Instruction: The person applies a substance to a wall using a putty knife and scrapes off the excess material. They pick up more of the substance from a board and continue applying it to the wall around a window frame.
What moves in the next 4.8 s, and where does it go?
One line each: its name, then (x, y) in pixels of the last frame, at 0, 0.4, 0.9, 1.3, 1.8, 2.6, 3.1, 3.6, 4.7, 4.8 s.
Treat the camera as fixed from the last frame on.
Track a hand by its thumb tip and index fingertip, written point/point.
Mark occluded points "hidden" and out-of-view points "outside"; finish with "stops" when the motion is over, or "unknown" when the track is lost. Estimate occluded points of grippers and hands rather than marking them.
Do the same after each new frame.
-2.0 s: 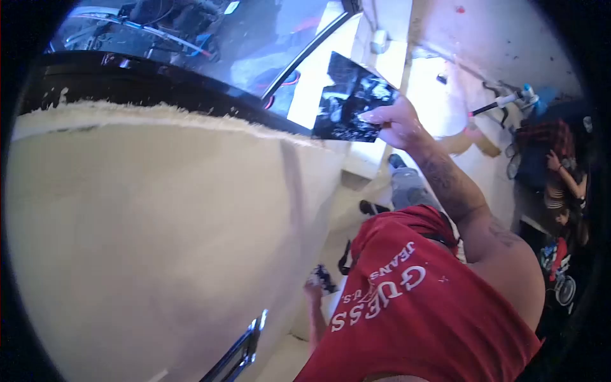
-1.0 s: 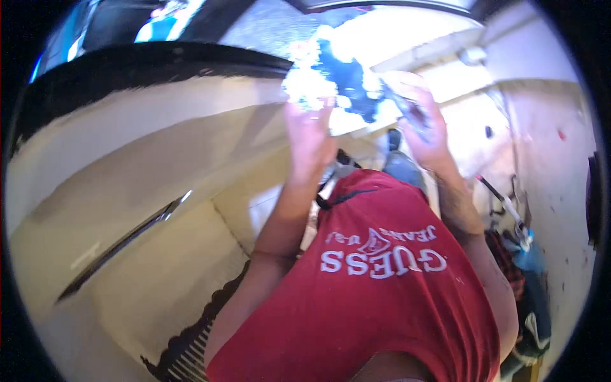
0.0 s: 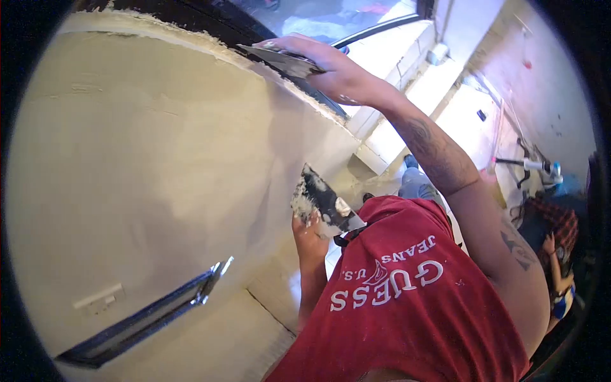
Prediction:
dark rectangular metal scraper: (284, 62) (283, 77) (290, 116) (313, 108) (238, 98) (297, 126) (277, 76) (216, 88) (314, 124) (342, 128)
putty-covered metal plate: (323, 203) (311, 207) (318, 202) (315, 201) stops
left hand: (314, 209)/(309, 197) (305, 219)/(295, 204) (309, 209)/(304, 198) (307, 208)/(300, 195) (305, 208)/(301, 195) stops
right hand: (305, 72)/(266, 46) (300, 89)/(264, 65) (317, 126)/(278, 101) (327, 114)/(292, 95) (275, 111)/(230, 87) (328, 133)/(294, 116) (304, 94)/(257, 59) (258, 97)/(193, 70) (339, 135)/(304, 114) (357, 139)/(329, 117)

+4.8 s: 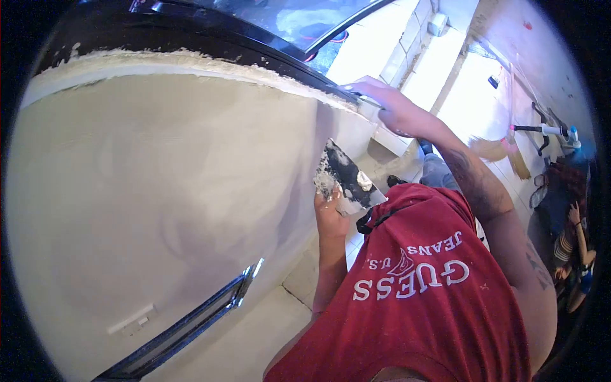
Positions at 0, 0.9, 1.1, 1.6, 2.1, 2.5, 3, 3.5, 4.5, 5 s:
dark rectangular metal scraper: (365, 99) (402, 124) (400, 125) (395, 132) (403, 134) (410, 138) (432, 134) (436, 137) (406, 148) (423, 151)
putty-covered metal plate: (346, 180) (344, 176) (344, 176) (344, 173) (383, 121) (399, 123) (390, 132) (371, 129) (368, 122) (369, 123)
left hand: (337, 187)/(332, 175) (333, 184)/(330, 173) (335, 185)/(330, 173) (341, 192)/(333, 174) (381, 120)/(377, 107) (395, 114)/(390, 112) (382, 136)/(379, 125) (372, 134)/(364, 117) (368, 123)/(360, 110) (367, 125)/(358, 111)
right hand: (382, 109)/(350, 90) (419, 139)/(396, 118) (417, 139)/(392, 119) (411, 147)/(392, 117) (426, 144)/(400, 126) (420, 146)/(407, 135) (439, 150)/(427, 125) (449, 158)/(429, 131) (427, 158)/(401, 146) (434, 158)/(410, 148)

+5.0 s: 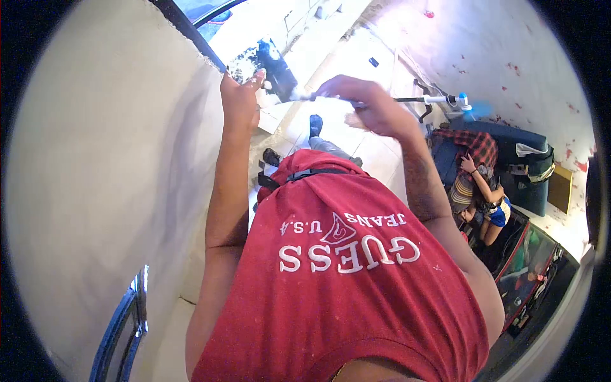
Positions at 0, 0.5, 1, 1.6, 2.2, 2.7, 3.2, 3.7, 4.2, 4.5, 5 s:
dark rectangular metal scraper: (336, 97) (349, 89) (304, 111) (258, 55) (185, 71) (138, 124) (216, 82) (259, 122) (303, 122) (238, 166) (235, 67)
putty-covered metal plate: (267, 72) (263, 69) (269, 80) (242, 169) (229, 230) (255, 250) (247, 233) (222, 161) (218, 151) (199, 161) (207, 190)
left hand: (265, 74)/(255, 60) (260, 73)/(251, 56) (267, 80)/(262, 71) (226, 216)/(220, 211) (226, 232)/(216, 228) (255, 248)/(246, 247) (244, 231)/(237, 228) (217, 171)/(210, 160) (214, 156)/(202, 143) (203, 167)/(191, 158) (204, 198)/(191, 190)
right hand: (348, 105)/(322, 93) (358, 100)/(332, 80) (328, 115)/(299, 106) (279, 71)/(254, 38) (212, 80)/(174, 63) (167, 120)/(119, 119) (241, 88)/(205, 67) (283, 130)/(248, 111) (325, 132)/(285, 122) (266, 164)/(230, 164) (253, 81)/(234, 47)

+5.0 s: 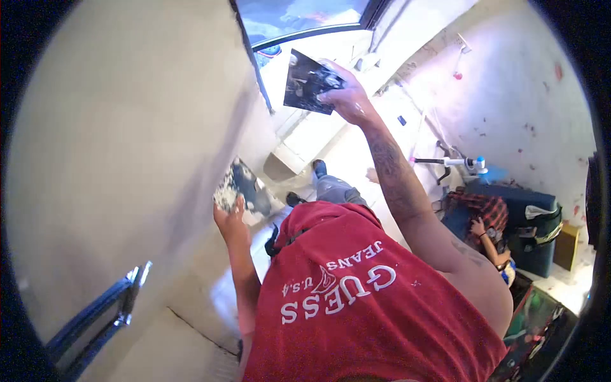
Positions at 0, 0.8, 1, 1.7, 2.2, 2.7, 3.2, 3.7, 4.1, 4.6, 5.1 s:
dark rectangular metal scraper: (310, 84) (261, 64) (259, 63) (250, 64) (246, 73) (248, 80) (269, 73) (247, 56) (246, 70) (252, 83) (267, 76)
right hand: (324, 100)/(312, 67) (278, 76)/(255, 51) (274, 74)/(251, 50) (256, 73)/(238, 50) (259, 84)/(238, 60) (260, 90)/(240, 68) (283, 84)/(263, 61) (260, 68)/(236, 42) (260, 80)/(233, 56) (270, 95)/(243, 72) (278, 85)/(258, 64)

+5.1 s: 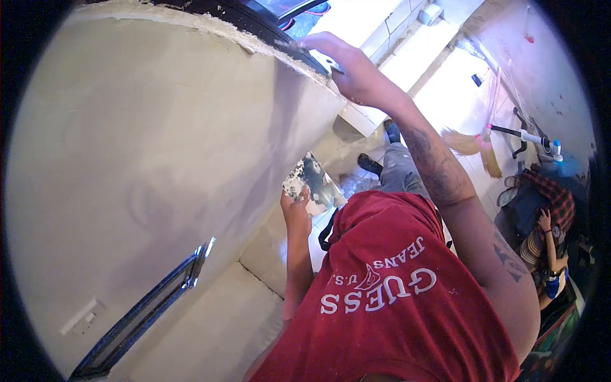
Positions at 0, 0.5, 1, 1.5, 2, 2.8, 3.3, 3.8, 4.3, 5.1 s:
dark rectangular metal scraper: (313, 56) (285, 58) (363, 118) (347, 177) (316, 79) (295, 81) (315, 60) (301, 85) (279, 73) (264, 66)
putty-covered metal plate: (311, 183) (313, 183) (313, 162) (297, 167) (300, 191) (311, 186) (313, 184) (313, 183) stops
left hand: (308, 188)/(299, 177) (308, 188)/(301, 177) (306, 170)/(297, 155) (298, 174)/(287, 160) (294, 195)/(284, 184) (305, 191)/(298, 180) (306, 189)/(300, 179) (308, 188)/(301, 177) stops
right hand: (331, 65)/(298, 44) (310, 66)/(267, 47) (371, 122)/(339, 105) (365, 190)/(330, 181) (343, 96)/(306, 66) (326, 92)/(285, 70) (334, 69)/(294, 46) (334, 97)/(293, 77) (312, 82)/(268, 60) (297, 70)/(239, 49)

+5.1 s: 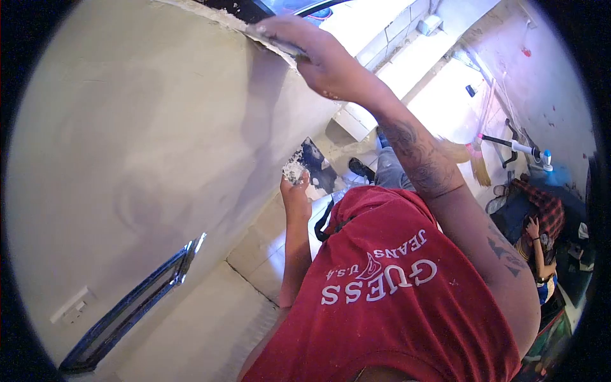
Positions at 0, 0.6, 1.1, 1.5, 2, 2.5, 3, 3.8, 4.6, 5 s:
dark rectangular metal scraper: (279, 45) (293, 74) (293, 40) (318, 71) (406, 129) (474, 74) (422, 23) outside (310, 28) (304, 37)
putty-covered metal plate: (312, 169) (311, 169) (313, 169) (315, 168) (333, 140) (437, 55) (403, 68) (311, 168) (312, 165) (314, 163)
left hand: (307, 174)/(298, 163) (306, 174)/(299, 163) (307, 172)/(299, 162) (309, 172)/(301, 162) (330, 160)/(323, 137) (433, 60)/(424, 45) (404, 74)/(386, 60) (307, 179)/(305, 171) (306, 170)/(307, 165) (304, 167)/(309, 163)
right hand: (306, 52)/(260, 28) (324, 84)/(280, 65) (328, 53)/(287, 29) (344, 80)/(304, 59) (422, 143)/(420, 95) (479, 92)/(467, 60) (439, 23)/(418, 8) (301, 8)/outside (331, 34)/(294, 13) (325, 45)/(290, 28)

